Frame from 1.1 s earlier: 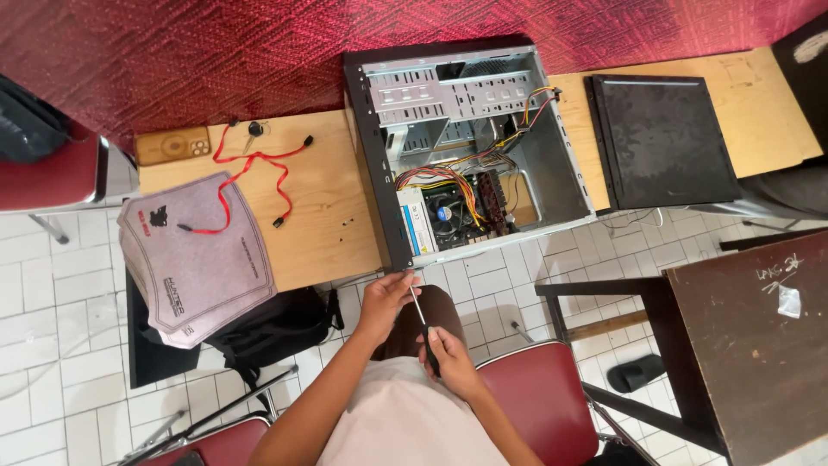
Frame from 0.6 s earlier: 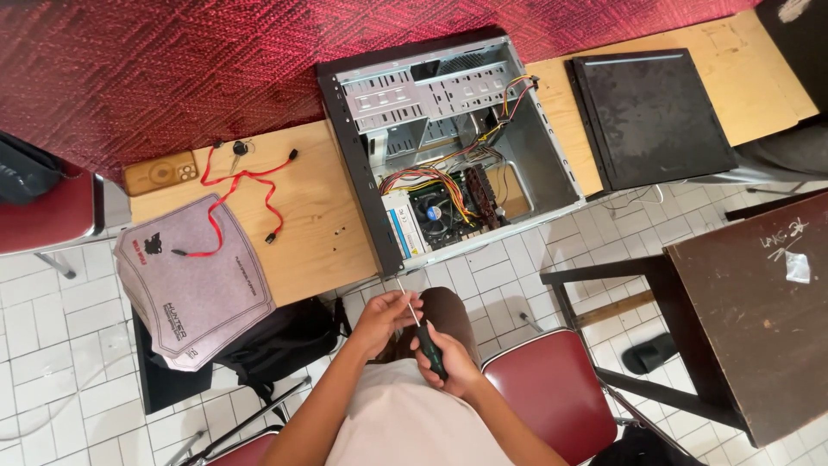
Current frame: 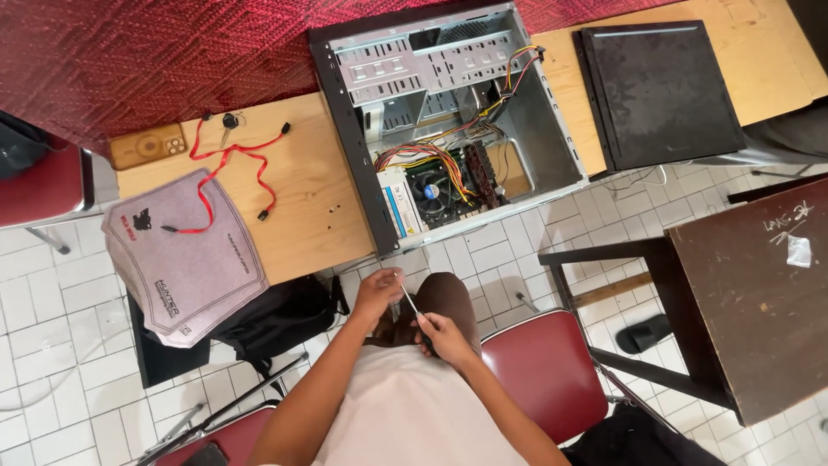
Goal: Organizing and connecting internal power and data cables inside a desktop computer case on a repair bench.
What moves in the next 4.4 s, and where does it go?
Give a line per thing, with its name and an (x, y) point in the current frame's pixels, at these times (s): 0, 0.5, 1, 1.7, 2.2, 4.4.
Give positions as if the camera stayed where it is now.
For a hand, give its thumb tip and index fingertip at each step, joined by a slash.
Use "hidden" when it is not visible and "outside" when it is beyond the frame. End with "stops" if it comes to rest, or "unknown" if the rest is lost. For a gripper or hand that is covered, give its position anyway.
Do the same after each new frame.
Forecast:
black-handled screwdriver: (419, 316) (411, 307) (410, 307) (429, 299) (429, 297) (426, 284)
left hand: (402, 277)/(400, 271) (389, 265)/(385, 262) (394, 273)/(395, 269) (413, 267)/(410, 259) (415, 258)/(413, 256) (420, 248)/(419, 257)
right hand: (417, 316)/(412, 325) (408, 307)/(403, 314) (414, 300)/(402, 316) (424, 301)/(423, 308) (428, 301)/(426, 307) (434, 273)/(434, 286)

